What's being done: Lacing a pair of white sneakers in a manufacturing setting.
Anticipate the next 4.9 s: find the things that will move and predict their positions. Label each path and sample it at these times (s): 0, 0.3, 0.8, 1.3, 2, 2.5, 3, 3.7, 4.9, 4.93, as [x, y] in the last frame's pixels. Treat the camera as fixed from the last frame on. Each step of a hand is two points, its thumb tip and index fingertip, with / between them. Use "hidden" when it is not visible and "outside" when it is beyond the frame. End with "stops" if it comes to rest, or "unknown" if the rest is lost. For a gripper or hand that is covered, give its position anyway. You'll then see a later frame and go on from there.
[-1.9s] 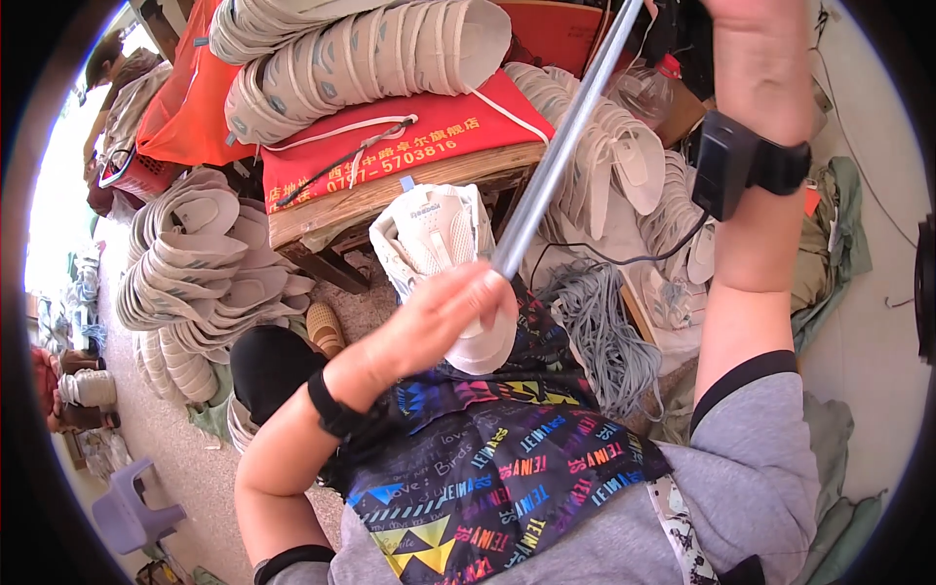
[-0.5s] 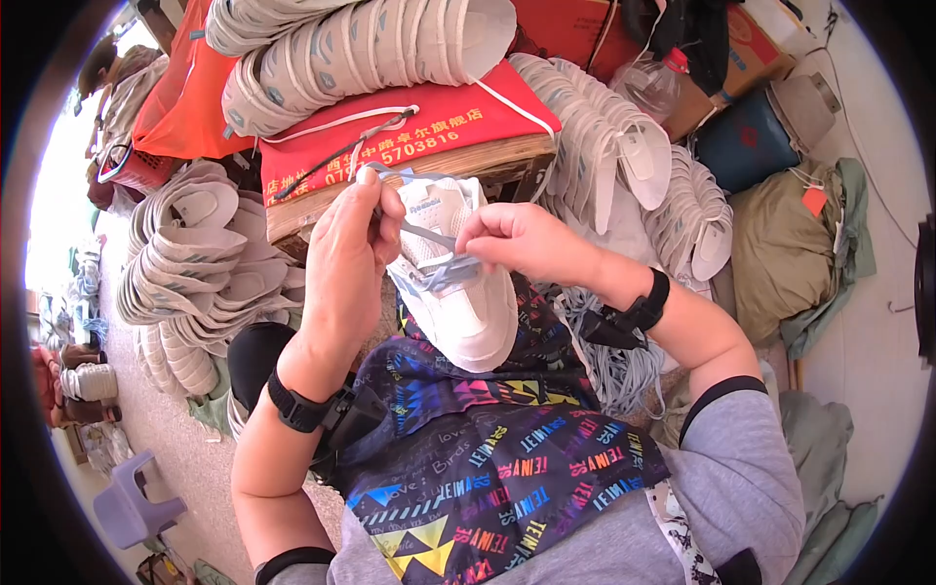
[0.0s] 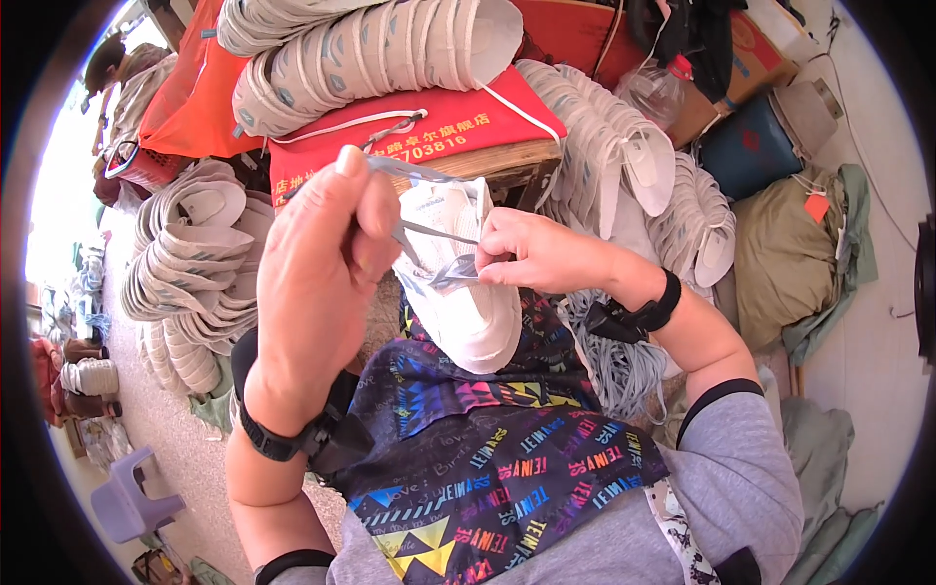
gray-blue shoelace: [442, 249] [444, 243] [419, 211] [457, 249] [453, 257] [450, 258] [452, 256] [453, 259] [452, 267] [451, 267]
left hand: [345, 158]/[365, 232] [365, 132]/[397, 234] [358, 113]/[407, 126] [422, 275]/[415, 259] [418, 284]/[406, 273] [442, 301]/[441, 312] [387, 258]/[395, 258] [146, 313]/[146, 319] [404, 270]/[403, 261] [406, 272]/[404, 262]
right hand: [487, 281]/[490, 274] [469, 254]/[480, 245] [420, 270]/[395, 203] [669, 62]/[661, 52] [652, 93]/[640, 84] [645, 87]/[632, 79] [710, 55]/[704, 41] [773, 117]/[771, 111] [494, 247]/[493, 238] [495, 245]/[493, 236]

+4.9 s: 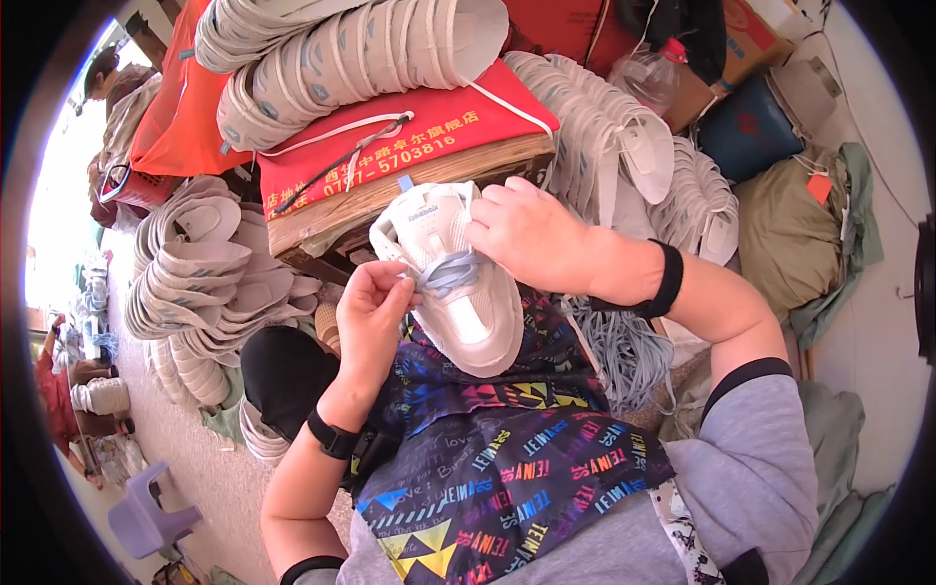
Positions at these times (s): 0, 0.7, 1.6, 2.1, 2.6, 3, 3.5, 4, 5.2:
gray-blue shoelace: [448, 271] [451, 269] [444, 274] [427, 279] [419, 284] [438, 274] [453, 274] [445, 271] [450, 262]
left hand: [403, 277]/[400, 268] [406, 276]/[405, 250] [406, 253]/[407, 260] [323, 249]/[340, 240] [364, 283]/[367, 273] [409, 271]/[404, 265] [424, 250]/[417, 248] [416, 259]/[409, 251] [429, 288]/[413, 268]
right hand: [491, 246]/[488, 237] [488, 235]/[475, 221] [461, 252]/[453, 245] [452, 239]/[451, 232] [426, 253]/[415, 238] [385, 196]/[384, 180] [456, 243]/[458, 231] [468, 253]/[471, 238] [544, 133]/[553, 132]

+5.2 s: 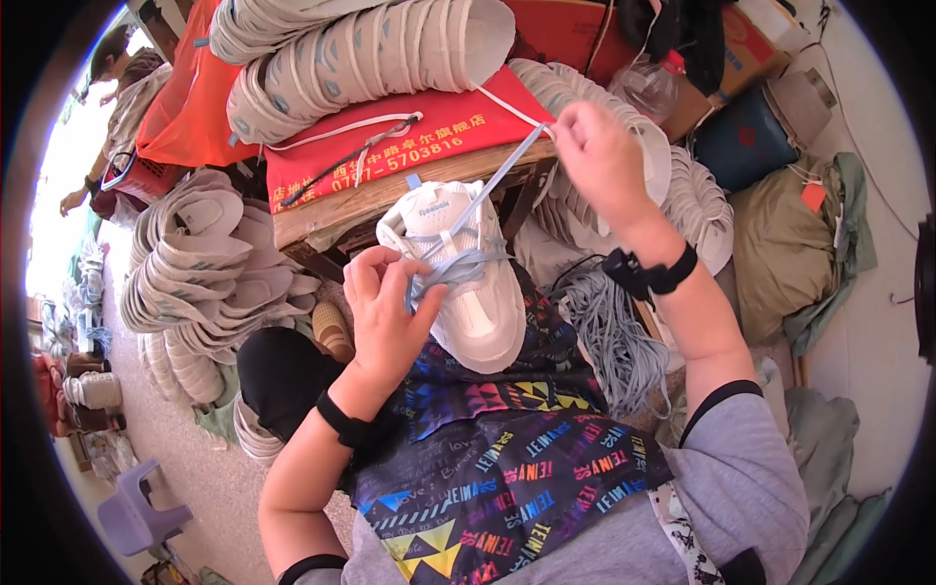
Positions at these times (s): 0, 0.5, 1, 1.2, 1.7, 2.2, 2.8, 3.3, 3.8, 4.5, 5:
left hand: [434, 286]/[420, 266] [419, 307]/[411, 304] [416, 295]/[411, 284] [421, 286]/[418, 268] [425, 278]/[429, 274] [410, 268]/[406, 253] [362, 245]/[359, 239] [167, 293]/[162, 299] [311, 251]/[304, 238] [417, 284]/[417, 273] [426, 274]/[423, 259]
right hand: [550, 138]/[559, 137] [527, 134]/[531, 141] [723, 82]/[731, 84] [706, 89]/[711, 90] [643, 91]/[636, 93] [616, 95]/[617, 84] [473, 266]/[479, 253] [504, 256]/[507, 240] [728, 554]/[745, 547] [588, 464]/[567, 451] [471, 232]/[473, 218]

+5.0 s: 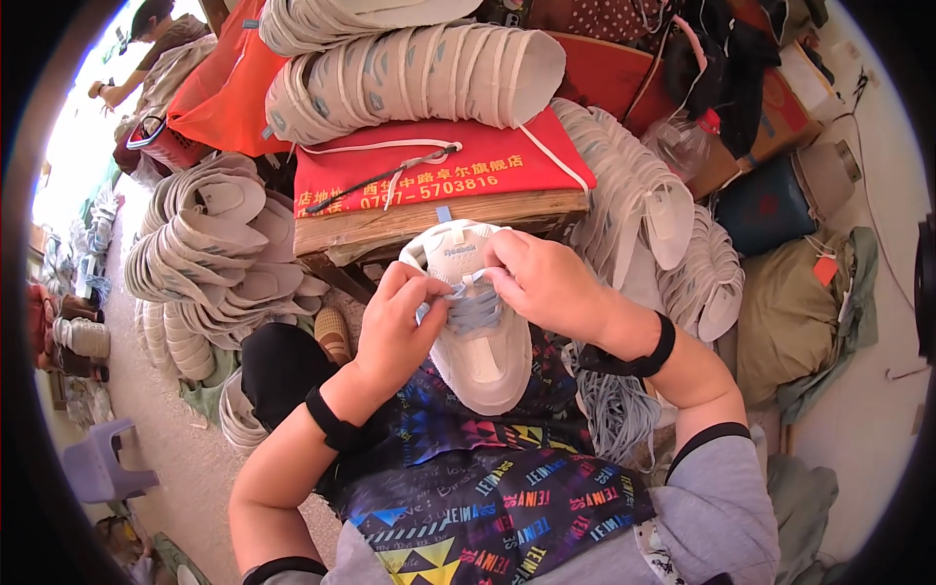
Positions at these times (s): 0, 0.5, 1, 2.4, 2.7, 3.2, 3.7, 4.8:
left hand: [441, 308]/[441, 293] [454, 289]/[442, 295] [438, 295]/[431, 285] [400, 280]/[397, 308] [258, 263]/[265, 258] [162, 324]/[165, 307] [156, 332]/[162, 310] [420, 297]/[425, 307]
right hand: [493, 274]/[497, 261] [515, 267]/[523, 285] [495, 296]/[497, 279] [494, 270]/[493, 269] [551, 276]/[547, 279] [661, 243]/[661, 269] [703, 199]/[693, 198] [511, 280]/[515, 276]

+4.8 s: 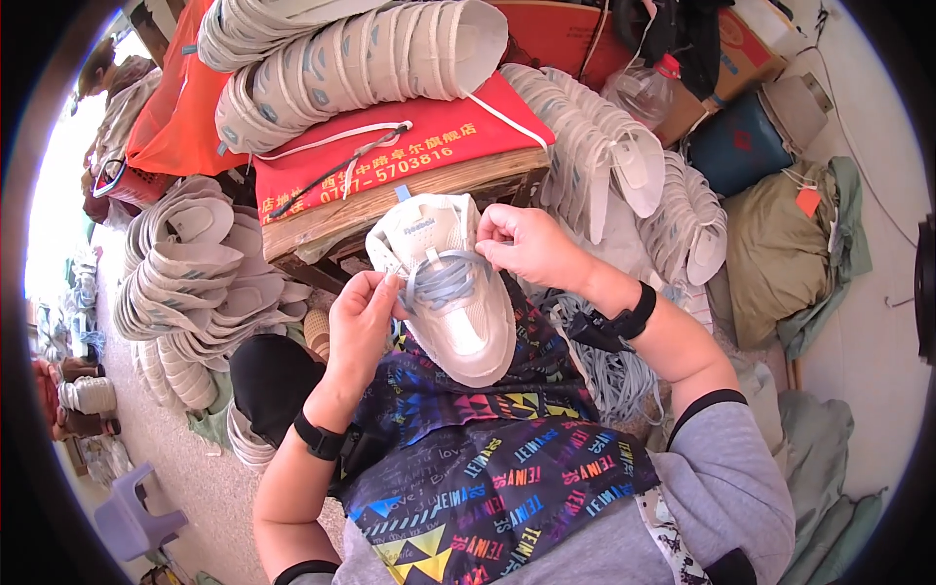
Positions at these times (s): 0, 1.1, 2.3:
left hand: [392, 279]/[400, 289] [387, 287]/[392, 263] [399, 261]/[397, 276]
right hand: [480, 247]/[484, 243] [479, 232]/[461, 217] [466, 249]/[470, 244]

